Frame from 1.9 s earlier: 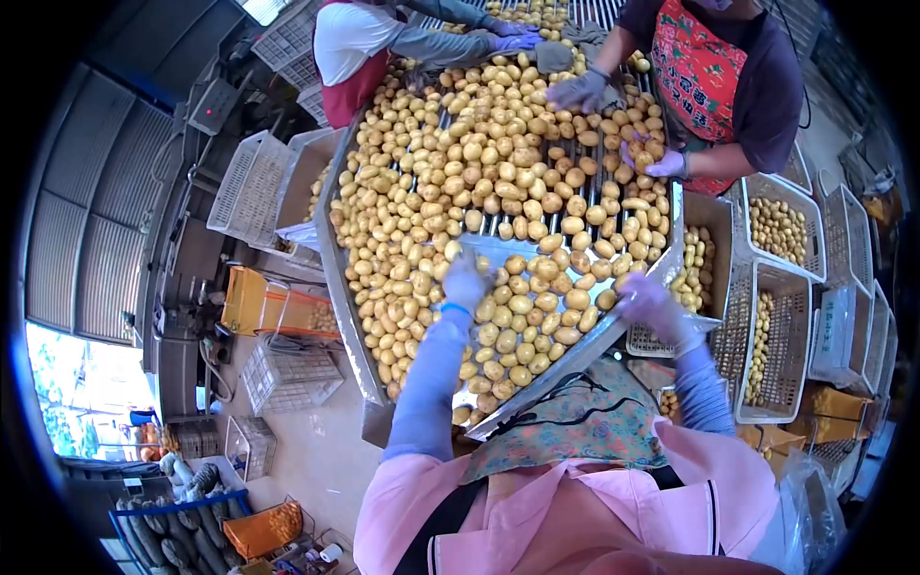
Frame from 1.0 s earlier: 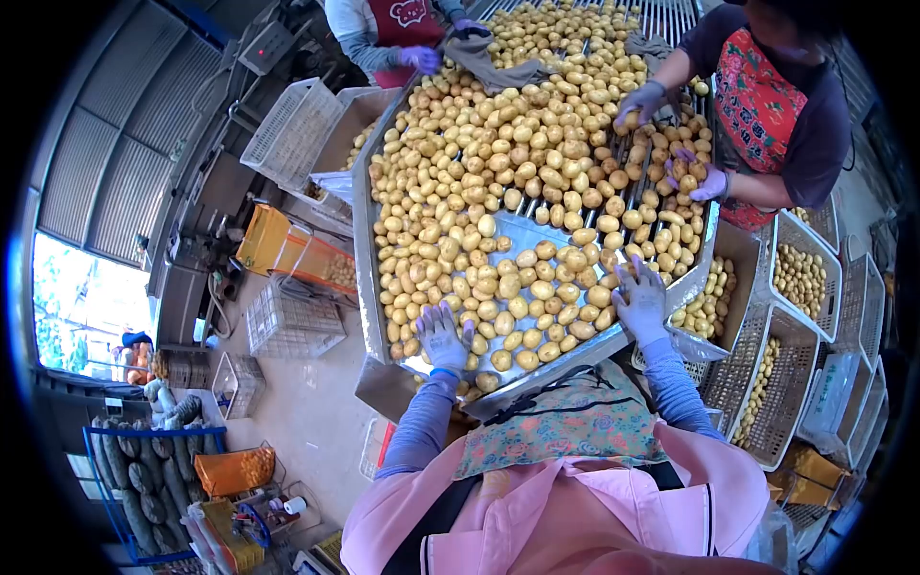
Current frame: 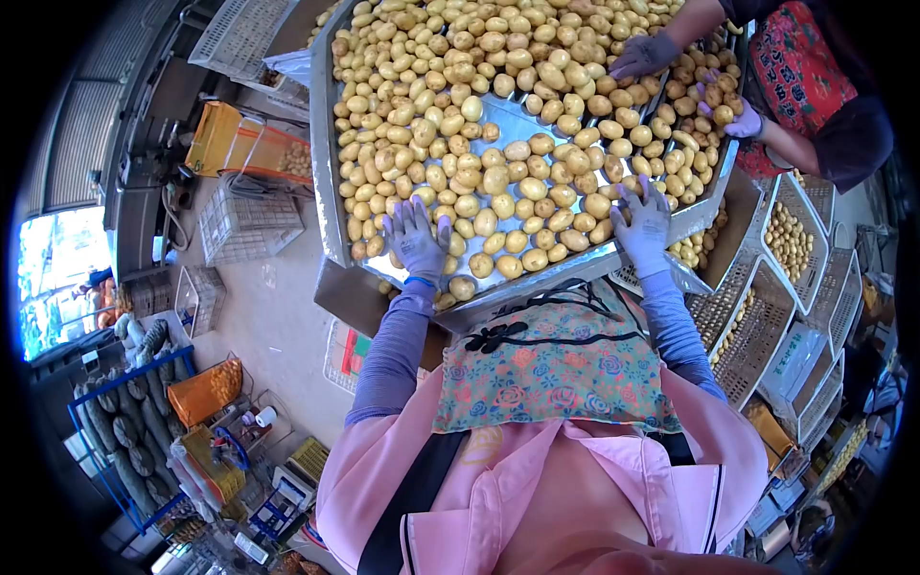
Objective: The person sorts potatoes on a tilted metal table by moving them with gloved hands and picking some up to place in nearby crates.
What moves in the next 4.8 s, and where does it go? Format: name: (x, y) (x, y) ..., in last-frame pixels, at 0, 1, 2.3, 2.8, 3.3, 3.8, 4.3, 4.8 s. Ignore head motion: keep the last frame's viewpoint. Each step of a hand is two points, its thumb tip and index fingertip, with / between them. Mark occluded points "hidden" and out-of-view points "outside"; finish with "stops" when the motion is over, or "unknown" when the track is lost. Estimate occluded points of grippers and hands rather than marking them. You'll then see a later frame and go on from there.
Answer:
left hand: (446, 216)/(415, 194) (611, 237)/(615, 195) (454, 199)/(423, 171) (502, 260)/(504, 231) (516, 245)/(510, 211) stops
right hand: (615, 208)/(622, 183) (653, 224)/(643, 202) (615, 183)/(621, 161) (606, 189)/(601, 163) (600, 174)/(595, 152) (767, 247)/(794, 240) (651, 222)/(663, 192) (625, 216)/(634, 189)

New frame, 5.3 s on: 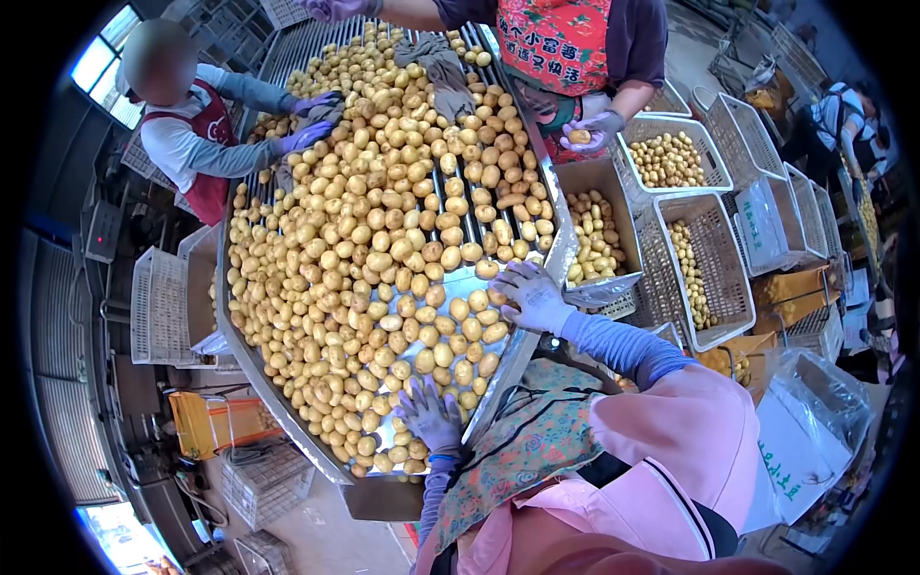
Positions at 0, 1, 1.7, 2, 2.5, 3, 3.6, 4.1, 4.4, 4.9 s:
round brownish potato: hidden hidden (425, 256) (439, 287) (525, 336) (534, 336) (572, 308) hidden hidden hidden
yellow potato: hidden hidden hidden hidden hidden (490, 340) (557, 288) hidden hidden hidden
left hand: (450, 393)/(427, 375) (452, 378)/(422, 361) (434, 390)/(401, 378) (441, 369)/(421, 347) (418, 301)/(409, 293) (474, 345)/(467, 322) (489, 376)/(468, 347) (440, 386)/(414, 370) (405, 425)/(373, 415) (380, 370)/(348, 366)
right hand: (506, 307)/(495, 280) (478, 355)/(454, 325) (429, 258)/(421, 246) (445, 293)/(429, 277) (515, 303)/(503, 314) (513, 322)/(500, 315) (576, 268)/(548, 272) (487, 315)/(467, 291) (462, 368)/(436, 352) (458, 277)/(448, 257)

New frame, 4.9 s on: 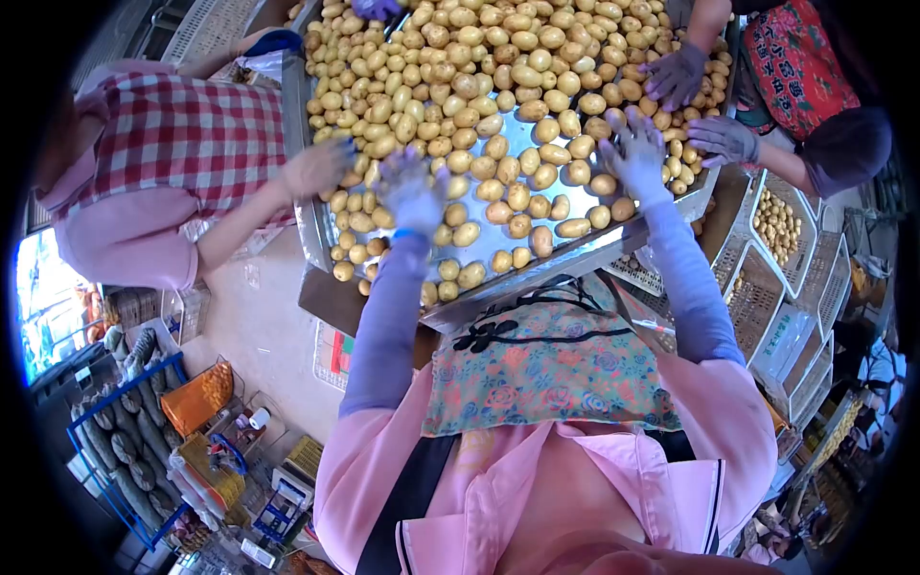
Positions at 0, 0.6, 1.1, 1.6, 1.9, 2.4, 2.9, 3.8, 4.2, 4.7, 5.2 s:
left hand: (446, 173)/(415, 146) (407, 267)/(383, 238) (452, 230)/(428, 194) (412, 206)/(373, 185) (467, 239)/(440, 202) (448, 270)/(424, 234) (536, 239)/(523, 193) (447, 229)/(417, 202) (425, 277)/(404, 244) (416, 195)/(380, 171) (450, 279)/(446, 244)
right hand: (596, 148)/(599, 124) (474, 270)/(459, 247) (493, 122)/(486, 113) (650, 342)/(643, 326) (589, 246)/(586, 210) (481, 281)/(462, 264) (591, 185)/(593, 152) (866, 303)/(874, 304) (536, 260)/(520, 217) (565, 168)/(562, 145) (528, 229)/(515, 197)

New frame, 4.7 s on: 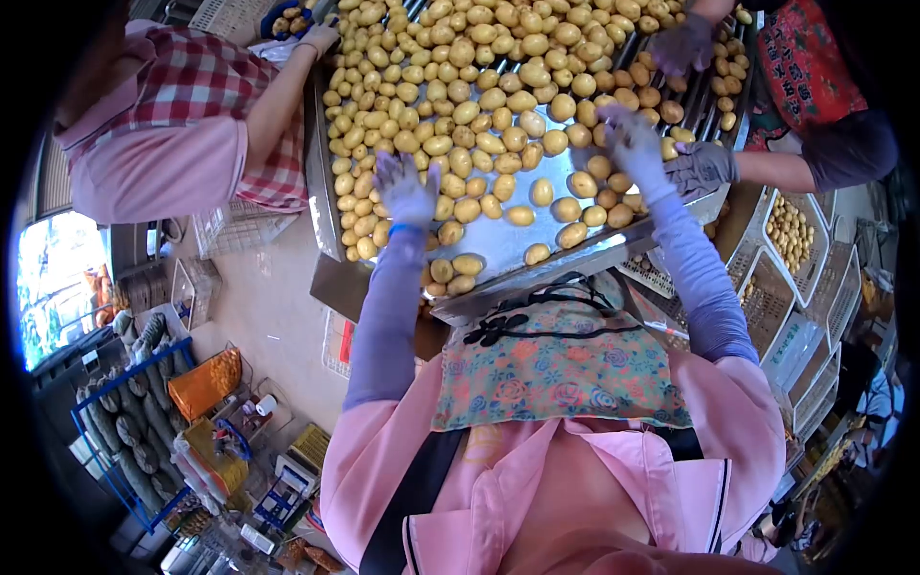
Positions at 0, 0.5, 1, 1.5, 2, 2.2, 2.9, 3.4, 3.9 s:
small brownish potato: hidden hidden hidden hidden hidden (504, 144) (632, 250) hidden hidden
left hand: (437, 184)/(404, 159) (468, 266)/(466, 231) (463, 228)/(449, 191) (510, 160)/(491, 124) (413, 233)/(395, 202) (485, 241)/(468, 201) (553, 140)/(551, 132) (426, 238)/(420, 207) (453, 266)/(452, 231)
right hand: (582, 162)/(579, 140) (546, 219)/(534, 188) (516, 268)/(502, 262) (578, 166)/(574, 135) (497, 215)/(484, 202) (519, 137)/(506, 125) (627, 226)/(616, 209) (687, 309)/(690, 295) (548, 240)/(527, 203)

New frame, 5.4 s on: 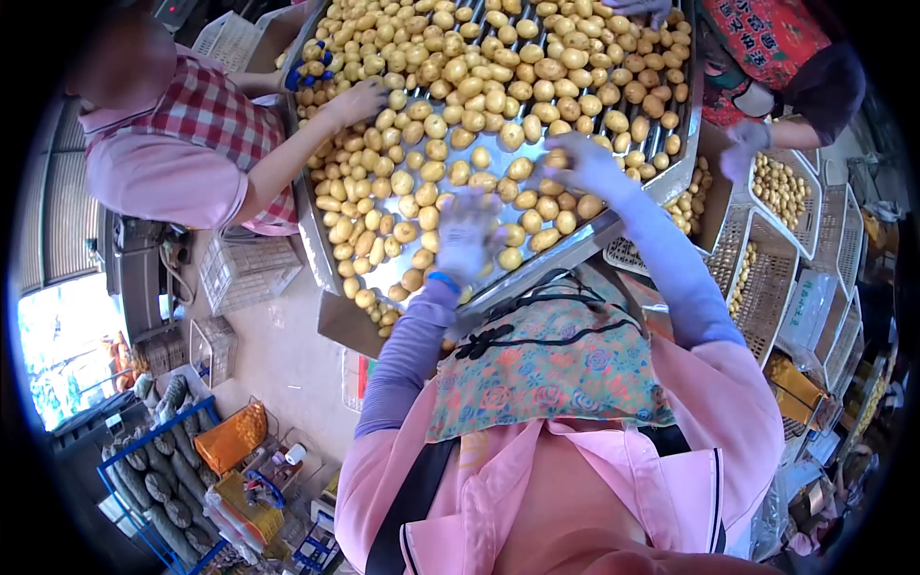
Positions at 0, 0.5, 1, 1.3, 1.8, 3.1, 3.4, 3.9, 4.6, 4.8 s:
left hand: (508, 230)/(501, 197) (489, 204)/(460, 177) (418, 260)/(391, 242) (426, 214)/(395, 192) (406, 228)/(396, 214) (451, 186)/(414, 168) (473, 262)/(458, 227) (428, 230)/(396, 207) (438, 256)/(422, 226) (456, 241)/(436, 212)
right hand: (551, 170)/(548, 145) (662, 165)/(669, 140) (481, 265)/(459, 252) (562, 171)/(557, 152) (523, 215)/(508, 177) (632, 200)/(630, 180) (532, 188)/(516, 172) (773, 175)/(787, 163) (511, 254)/(489, 217) (512, 225)/(493, 206)

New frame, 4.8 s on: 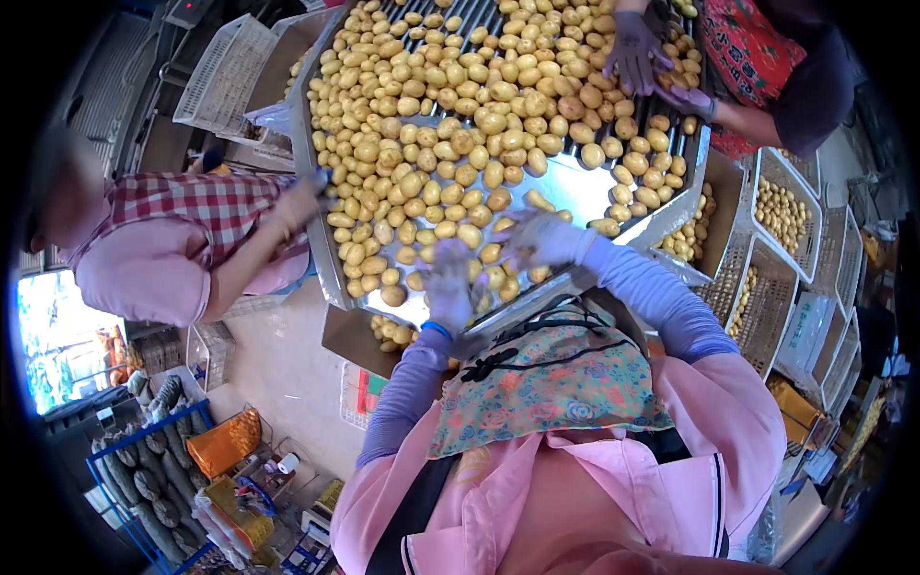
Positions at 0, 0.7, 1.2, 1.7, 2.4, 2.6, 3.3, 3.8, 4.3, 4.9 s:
blemished yellow potato: hidden hidden (547, 174) (653, 247) hidden hidden hidden hidden hidden hidden
left hand: (462, 271)/(444, 242) (500, 273)/(493, 236) (515, 220)/(510, 192) (617, 271)/(626, 234) (505, 268)/(483, 231) (449, 305)/(445, 270) (512, 258)/(499, 220) (460, 270)/(433, 245) (481, 201)/(449, 175) (441, 291)/(425, 261)
right hand: (520, 259)/(502, 239) (550, 183)/(534, 163) (552, 193)/(544, 165) (674, 249)/(647, 235) (572, 252)/(569, 215) (548, 264)/(534, 239) (543, 209)/(541, 167) (501, 298)/(477, 273) (564, 153)/(568, 121) (534, 260)/(518, 223)

